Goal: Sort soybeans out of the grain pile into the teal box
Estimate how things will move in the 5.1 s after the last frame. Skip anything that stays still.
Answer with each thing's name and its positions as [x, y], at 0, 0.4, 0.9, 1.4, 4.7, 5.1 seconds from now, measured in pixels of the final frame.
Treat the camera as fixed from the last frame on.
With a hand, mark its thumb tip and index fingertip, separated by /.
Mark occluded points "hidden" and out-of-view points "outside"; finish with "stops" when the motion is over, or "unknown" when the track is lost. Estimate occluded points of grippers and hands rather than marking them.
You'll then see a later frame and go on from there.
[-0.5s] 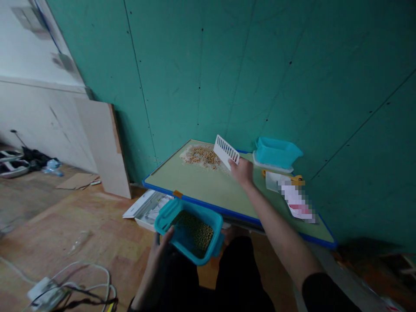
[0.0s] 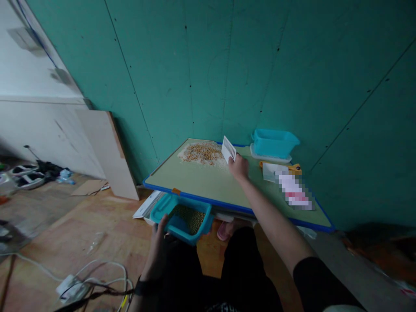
white slotted plastic scraper: [229, 151] [226, 149] [223, 153] [220, 155] [197, 157] [198, 158]
left hand: [166, 213]/[166, 216] [172, 217]/[164, 214] stops
right hand: [231, 157]/[231, 157] [229, 158]/[229, 158] [225, 158]/[226, 160] [222, 159]/[223, 161] [203, 161]/[203, 161] [203, 162]/[204, 160]

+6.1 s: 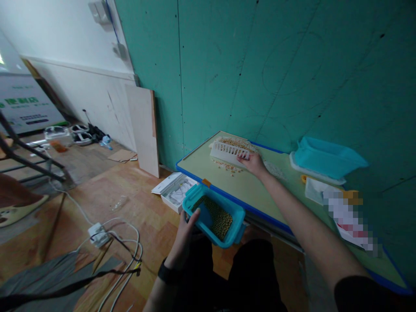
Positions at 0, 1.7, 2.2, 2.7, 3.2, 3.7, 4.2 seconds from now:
teal plastic box with soybeans: [214, 215] [221, 219] stops
white slotted plastic scraper: [229, 153] [233, 176] [262, 176] [281, 195] [282, 194] [280, 193] [274, 193]
small batch of soybeans: [229, 167] [229, 180] stops
left hand: [198, 206]/[194, 202] [204, 209]/[199, 204] [208, 209]/[202, 203] stops
right hand: [236, 158]/[237, 158] [239, 180]/[237, 179] [269, 182]/[266, 183] [289, 202]/[284, 204] [291, 201]/[290, 211] [288, 202]/[285, 209] [283, 202]/[281, 208]

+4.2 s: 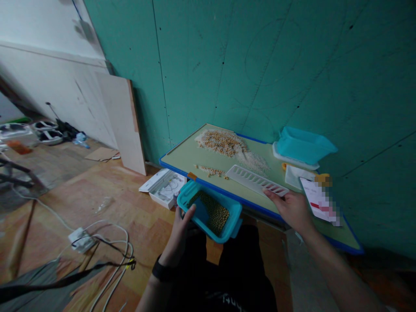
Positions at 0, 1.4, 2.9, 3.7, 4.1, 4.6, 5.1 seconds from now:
teal plastic box with soybeans: [209, 211] [207, 209] [199, 205] [199, 205] [199, 205] [198, 204] [193, 201]
white slotted plastic scraper: [256, 181] [249, 183] [240, 177] [239, 175] [237, 176] [229, 182] [219, 164]
small batch of soybeans: [213, 172] [211, 172] [206, 170] [206, 170] [205, 170] [207, 178] [201, 168]
left hand: [194, 202]/[188, 199] [190, 200]/[185, 198] [184, 197]/[181, 193] [184, 197]/[181, 192] [184, 196]/[181, 194] [181, 195]/[178, 195] [176, 194]/[174, 194]
right hand: [264, 188]/[263, 194] [256, 187]/[252, 189] [246, 183]/[247, 188] [245, 182]/[245, 188] [242, 182]/[243, 186] [236, 188]/[234, 189] [223, 172]/[226, 180]

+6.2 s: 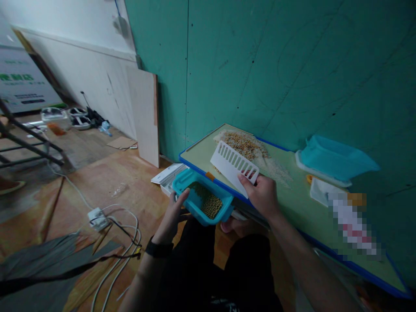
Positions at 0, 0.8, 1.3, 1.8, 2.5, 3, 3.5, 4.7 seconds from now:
white slotted plastic scraper: [234, 166] [234, 168] [237, 168] [232, 168] [227, 165] [227, 165] [223, 168] [237, 162]
right hand: [238, 174]/[239, 182] [237, 174]/[239, 186] [240, 174]/[241, 186] [236, 176]/[237, 188] [232, 174]/[234, 185] [231, 174]/[233, 185] [229, 176]/[229, 185] [242, 166]/[245, 175]

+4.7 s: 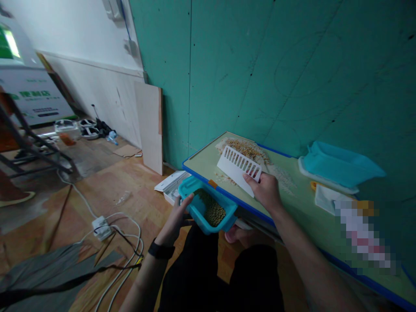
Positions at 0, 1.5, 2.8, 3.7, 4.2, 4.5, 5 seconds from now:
white slotted plastic scraper: [239, 169] [225, 165] [230, 165] [220, 202] [246, 205] [246, 190] [240, 188]
small batch of soybeans: [227, 179] hidden [216, 176] [231, 181] [231, 181] [220, 177] [217, 178]
right hand: [244, 174]/[247, 182] [227, 170]/[229, 179] [233, 173]/[235, 185] [243, 218]/[228, 208] [264, 218]/[250, 210] [251, 203]/[250, 210] [245, 200]/[244, 211]

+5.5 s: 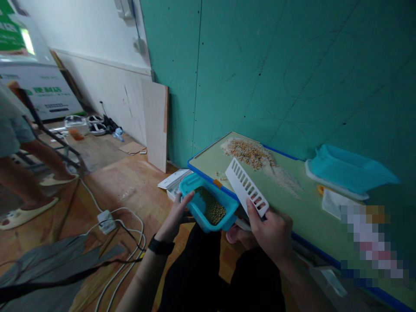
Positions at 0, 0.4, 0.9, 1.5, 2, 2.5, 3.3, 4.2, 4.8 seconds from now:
teal plastic box with soybeans: [208, 203] [208, 203] [208, 203] [208, 203] [207, 202] [203, 200] [202, 199] [203, 197] [227, 220]
white slotted plastic scraper: [246, 187] [241, 187] [245, 186] [235, 184] [234, 181] [231, 176] [229, 175] [222, 182] [274, 178]
small batch of soybeans: [223, 178] [223, 178] [222, 177] [249, 185] [250, 186] hidden hidden [243, 183] [243, 183]
left hand: [193, 190]/[191, 189] [193, 189]/[191, 189] [193, 190]/[191, 189] [194, 190]/[191, 188] [192, 189]/[191, 189] [187, 187]/[189, 188] [188, 186]/[190, 186] [187, 183]/[189, 184] [213, 210]/[206, 206]
right hand: [249, 199]/[249, 212] [246, 198]/[246, 215] [248, 197]/[248, 209] [240, 195]/[240, 208] [240, 191]/[239, 206] [236, 185]/[236, 202] [232, 184]/[233, 202] [231, 193]/[226, 197] [284, 185]/[284, 183]

